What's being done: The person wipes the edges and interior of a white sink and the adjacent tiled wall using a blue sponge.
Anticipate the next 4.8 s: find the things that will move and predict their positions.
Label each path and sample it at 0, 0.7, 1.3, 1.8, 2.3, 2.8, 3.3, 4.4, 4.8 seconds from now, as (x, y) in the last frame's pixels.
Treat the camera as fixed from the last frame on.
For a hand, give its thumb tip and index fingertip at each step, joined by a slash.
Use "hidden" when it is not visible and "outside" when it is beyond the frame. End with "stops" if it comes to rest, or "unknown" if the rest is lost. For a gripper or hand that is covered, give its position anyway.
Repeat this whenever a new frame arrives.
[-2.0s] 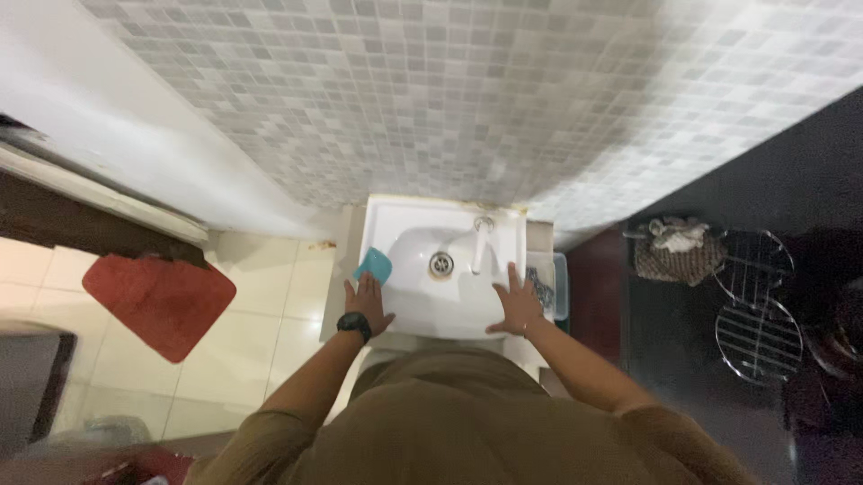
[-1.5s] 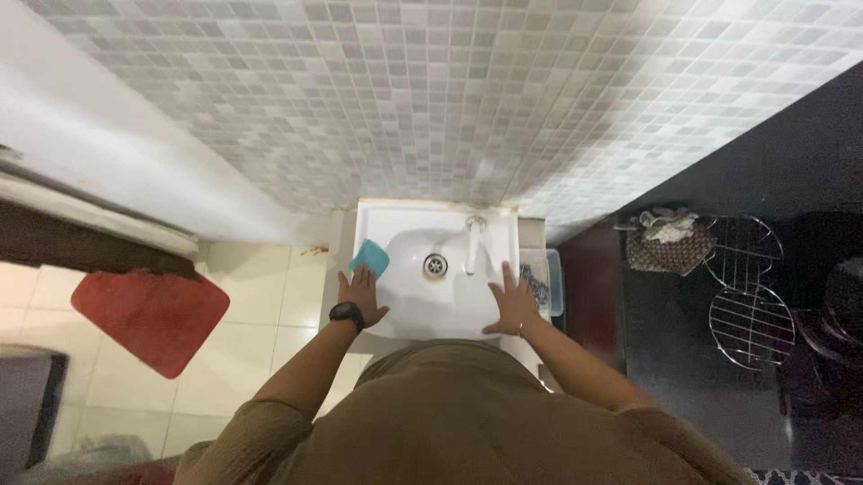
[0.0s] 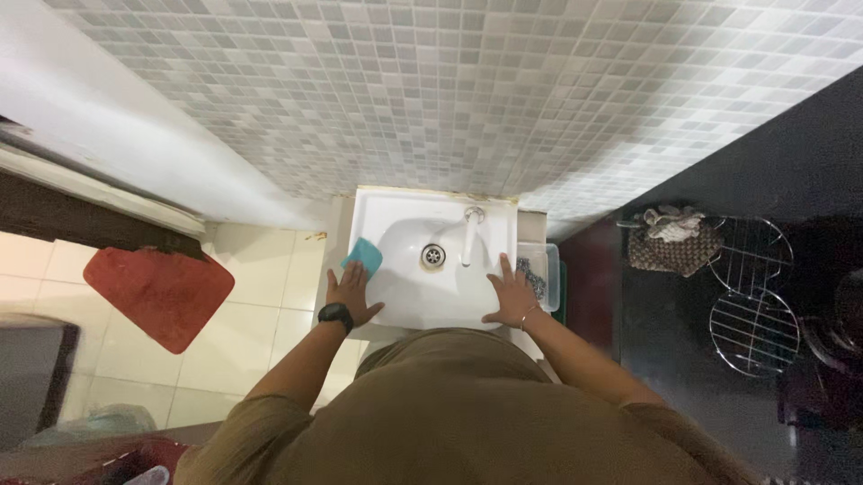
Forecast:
blue sponge: (361, 259) (372, 219) (364, 254) (372, 226) (370, 246) (371, 246) (367, 246) (371, 224) (372, 232)
left hand: (382, 305)/(363, 267) (392, 265)/(372, 226) (380, 307)/(366, 263) (385, 282)/(371, 234) (382, 299)/(369, 253) (378, 299)/(370, 254) (380, 297)/(367, 254) (387, 280)/(370, 232) (386, 286)/(370, 241)

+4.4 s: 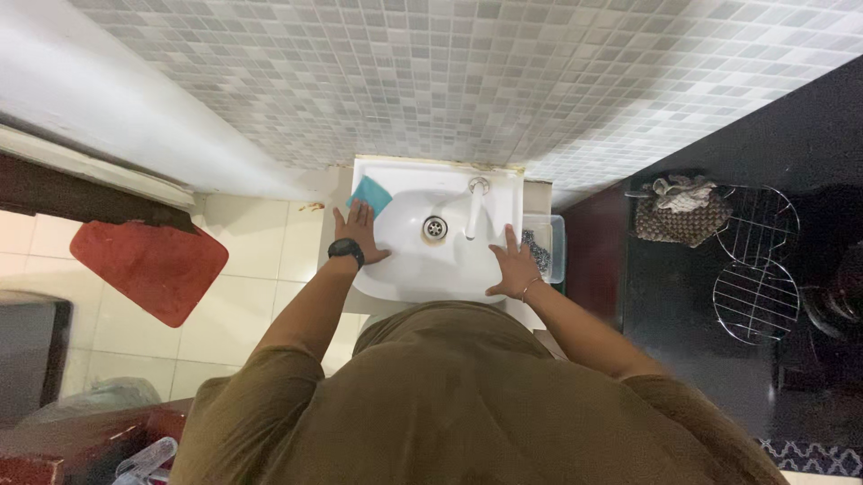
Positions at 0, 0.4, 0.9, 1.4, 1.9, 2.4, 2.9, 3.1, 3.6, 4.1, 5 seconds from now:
blue sponge: (369, 198) (371, 207) (366, 241) (378, 195) (373, 224) (371, 239) (377, 190) (379, 180) (382, 181) (372, 238) (380, 172)
left hand: (387, 255)/(369, 207) (387, 262)/(370, 216) (383, 294)/(367, 250) (394, 251)/(376, 205) (388, 277)/(373, 233) (388, 297)/(371, 249) (398, 249)/(376, 200) (398, 240)/(378, 189) (405, 238)/(381, 190) (386, 292)/(372, 248) (403, 221)/(381, 179)

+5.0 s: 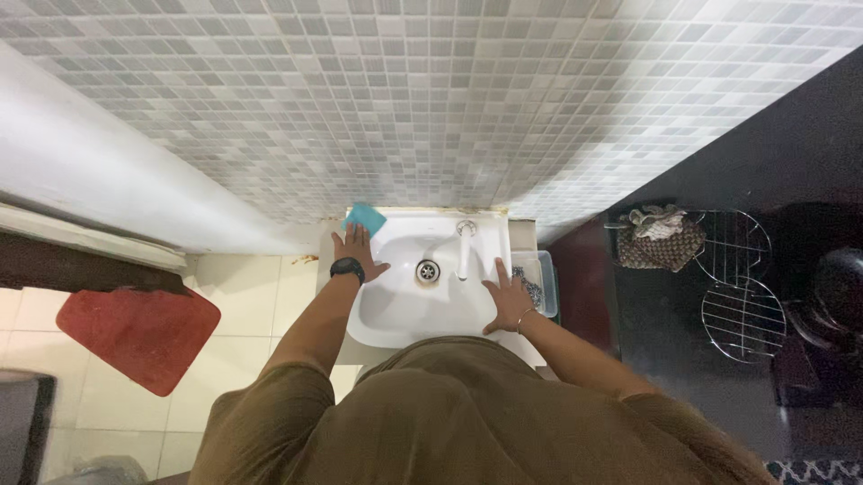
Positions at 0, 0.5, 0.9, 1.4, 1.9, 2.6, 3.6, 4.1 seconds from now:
blue sponge: (363, 221) (357, 297) (358, 282) (364, 236) (364, 264) (363, 269) (366, 272) (365, 277)
left hand: (387, 267)/(364, 227) (383, 347)/(360, 309) (385, 328)/(359, 292) (392, 278)/(365, 243) (388, 310)/(363, 273) (388, 315)/(364, 280) (391, 318)/(366, 281) (390, 322)/(366, 287)

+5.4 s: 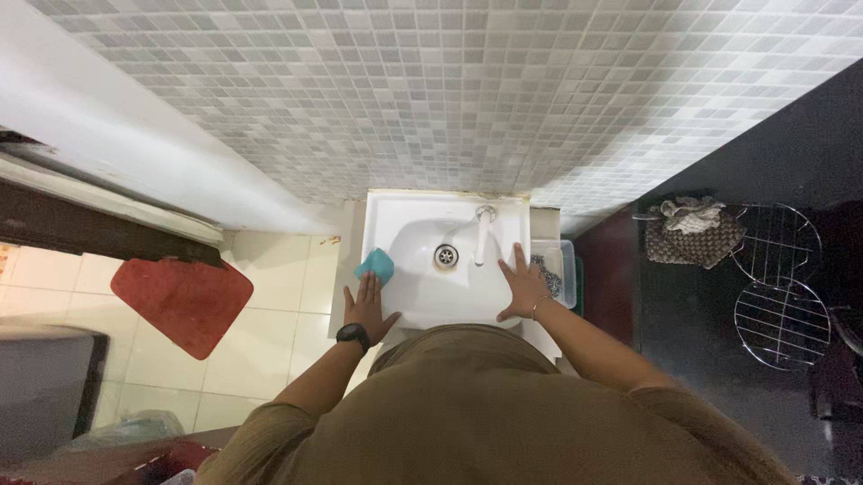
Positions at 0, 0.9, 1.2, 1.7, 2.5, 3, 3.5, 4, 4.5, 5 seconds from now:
blue sponge: (375, 268) (382, 219) (379, 239) (380, 276) (479, 292) (521, 268) (515, 225) (510, 234) (515, 273) (509, 245)
left hand: (399, 313)/(376, 277) (407, 260)/(382, 227) (400, 285)/(379, 249) (402, 324)/(383, 288) (475, 292)/(480, 283) (389, 282)/(383, 265) (378, 278)/(370, 259) (378, 276)/(373, 256) (383, 267)/(377, 250) (386, 281)/(378, 255)
right hand: (501, 325)/(500, 261) (503, 327)/(500, 263) (503, 327)/(500, 262) (501, 324)/(501, 260) (475, 300)/(476, 288) (512, 299)/(517, 268) (498, 260)/(515, 221) (490, 268)/(509, 229) (495, 306)/(511, 270) (493, 277)/(507, 241)

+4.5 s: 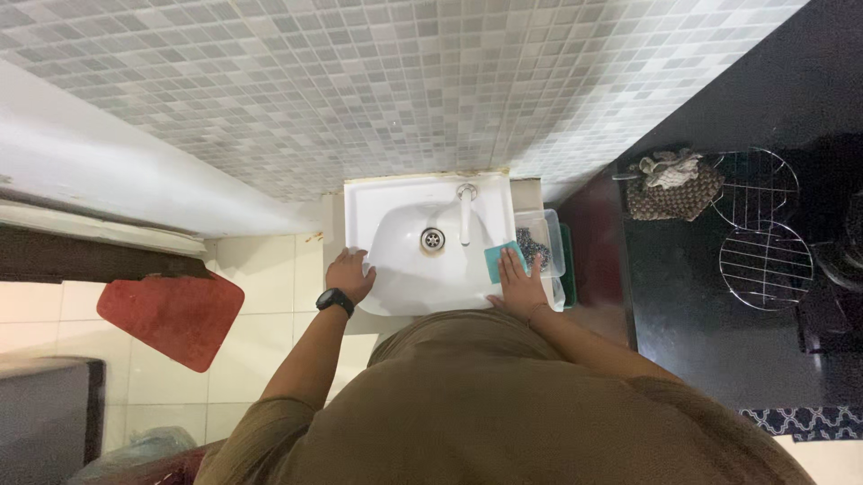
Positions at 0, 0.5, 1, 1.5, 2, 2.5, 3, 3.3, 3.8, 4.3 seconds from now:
blue sponge: (506, 261) (497, 233) (495, 213) (499, 255) (501, 255) (496, 209) (499, 230) (505, 261) (498, 238) (495, 203)
left hand: (372, 269)/(364, 252) (376, 283)/(365, 258) (381, 293)/(369, 265) (385, 290)/(370, 260) (394, 287)/(372, 255) stops
right hand: (489, 297)/(501, 259) (484, 267)/(495, 230) (481, 246)/(492, 210) (487, 291)/(496, 252) (492, 292)/(499, 253) (478, 244)/(491, 205) (484, 266)/(497, 227) (491, 299)/(500, 259) (481, 269)/(496, 233) (478, 235)/(492, 199)

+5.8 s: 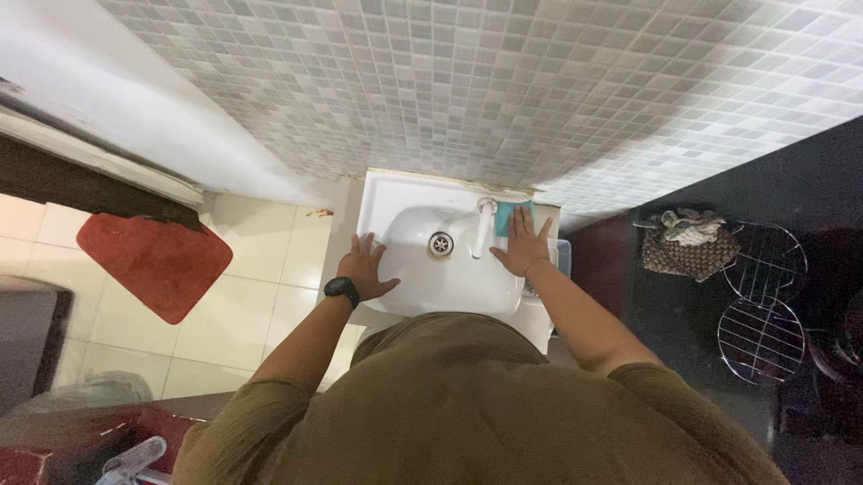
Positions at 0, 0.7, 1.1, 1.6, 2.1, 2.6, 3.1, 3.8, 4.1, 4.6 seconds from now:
blue sponge: (514, 220) (507, 263) (506, 270) (511, 221) (511, 222) (509, 271) (509, 249) (512, 228) (508, 254) (508, 273)
right hand: (491, 248)/(512, 214) (486, 295)/(504, 258) (484, 300)/(505, 264) (486, 249)/(509, 216) (487, 250)/(510, 216) (486, 303)/(506, 266) (485, 275)/(507, 242) (490, 256)/(511, 223) (485, 285)/(506, 249) (486, 303)/(506, 267)

